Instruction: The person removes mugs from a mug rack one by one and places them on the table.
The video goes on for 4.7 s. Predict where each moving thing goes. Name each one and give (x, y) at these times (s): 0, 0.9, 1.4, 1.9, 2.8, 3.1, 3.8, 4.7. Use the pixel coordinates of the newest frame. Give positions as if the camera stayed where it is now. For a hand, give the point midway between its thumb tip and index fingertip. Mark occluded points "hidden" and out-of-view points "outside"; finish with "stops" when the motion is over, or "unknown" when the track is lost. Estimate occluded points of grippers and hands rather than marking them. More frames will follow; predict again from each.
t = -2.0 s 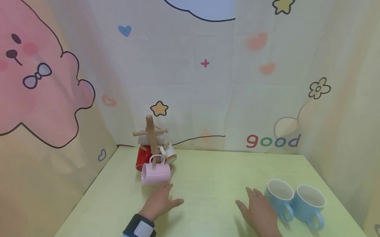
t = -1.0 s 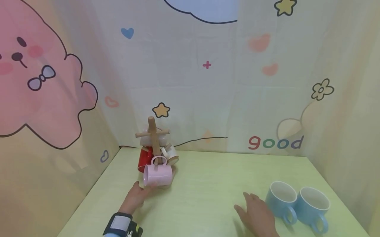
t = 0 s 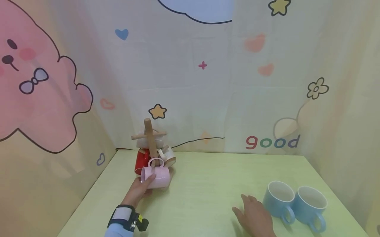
pink mug: (156, 177) (155, 177) (155, 177) (155, 178) (154, 181) (160, 191) (192, 186) (213, 192)
left hand: (155, 172) (156, 171) (155, 171) (155, 171) (154, 174) (161, 179) (195, 176) (217, 187)

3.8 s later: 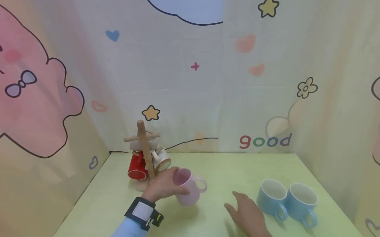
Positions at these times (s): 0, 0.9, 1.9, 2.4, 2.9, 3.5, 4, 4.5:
pink mug: (186, 187) (207, 192) (210, 195) (212, 193) (217, 191) (227, 190) (235, 189) (241, 189)
left hand: (189, 176) (211, 187) (212, 185) (213, 181) (209, 178) (193, 186) (183, 189) (180, 193)
right hand: (230, 193) (218, 195) (220, 202) (221, 200) (225, 197) (235, 195) (241, 194) (246, 195)

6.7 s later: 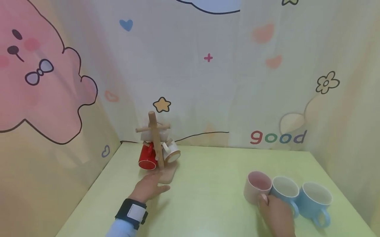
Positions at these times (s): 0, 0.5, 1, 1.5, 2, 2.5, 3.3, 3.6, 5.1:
left hand: (171, 176) (150, 152) (149, 134) (149, 134) (154, 136) (158, 137) (165, 137) (161, 132) (156, 122)
right hand: (261, 195) (244, 184) (218, 186) (217, 187) (217, 187) (215, 188) (208, 183) (211, 185) (219, 197)

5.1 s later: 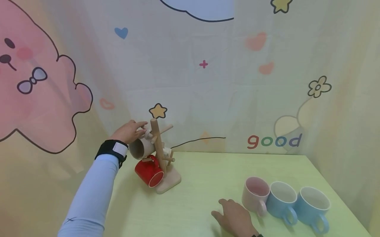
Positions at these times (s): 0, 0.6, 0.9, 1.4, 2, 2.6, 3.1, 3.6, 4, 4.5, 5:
wooden mug rack: (160, 152) (160, 152) (160, 151) (159, 151) (161, 151) (162, 150) (162, 149) (161, 140) (161, 139) (160, 137) (159, 130)
tall beige mug: (142, 146) (143, 146) (143, 147) (142, 149) (144, 152) (147, 153) (150, 154) (153, 154) (156, 153) (160, 153) (163, 153)
left hand: (152, 128) (151, 130) (150, 130) (148, 131) (149, 134) (151, 135) (151, 136) (153, 138) (155, 138) (157, 139) (160, 140)

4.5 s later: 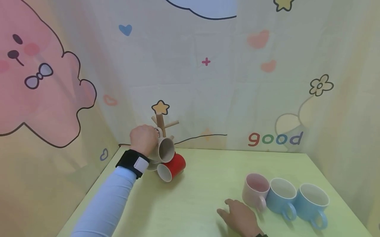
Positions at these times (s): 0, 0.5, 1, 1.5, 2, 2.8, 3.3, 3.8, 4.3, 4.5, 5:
wooden mug rack: (162, 134) (161, 127) stops
left hand: (160, 135) (163, 136) (165, 136) (166, 137) (167, 136) (160, 138) (154, 144) (153, 158) (161, 153) (166, 153) (171, 151)

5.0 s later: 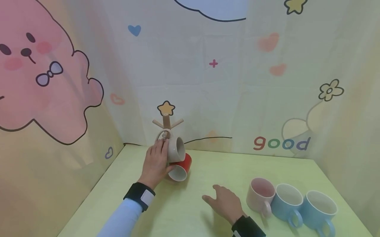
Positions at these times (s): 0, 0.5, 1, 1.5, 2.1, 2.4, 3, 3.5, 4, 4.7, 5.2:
tall beige mug: (170, 149) (171, 149) (173, 152) (181, 158) (199, 167) (205, 171) (214, 175) (216, 176) (218, 179) (217, 192) (217, 199)
left hand: (176, 152) (176, 151) (176, 154) (183, 159) (201, 167) (207, 171) (213, 172) (215, 173) (207, 170) (204, 178) (205, 192)
right hand: (210, 188) (212, 190) (213, 190) (218, 185) (226, 173) (223, 171) (217, 172) (219, 171) (222, 171) (220, 183) (220, 191)

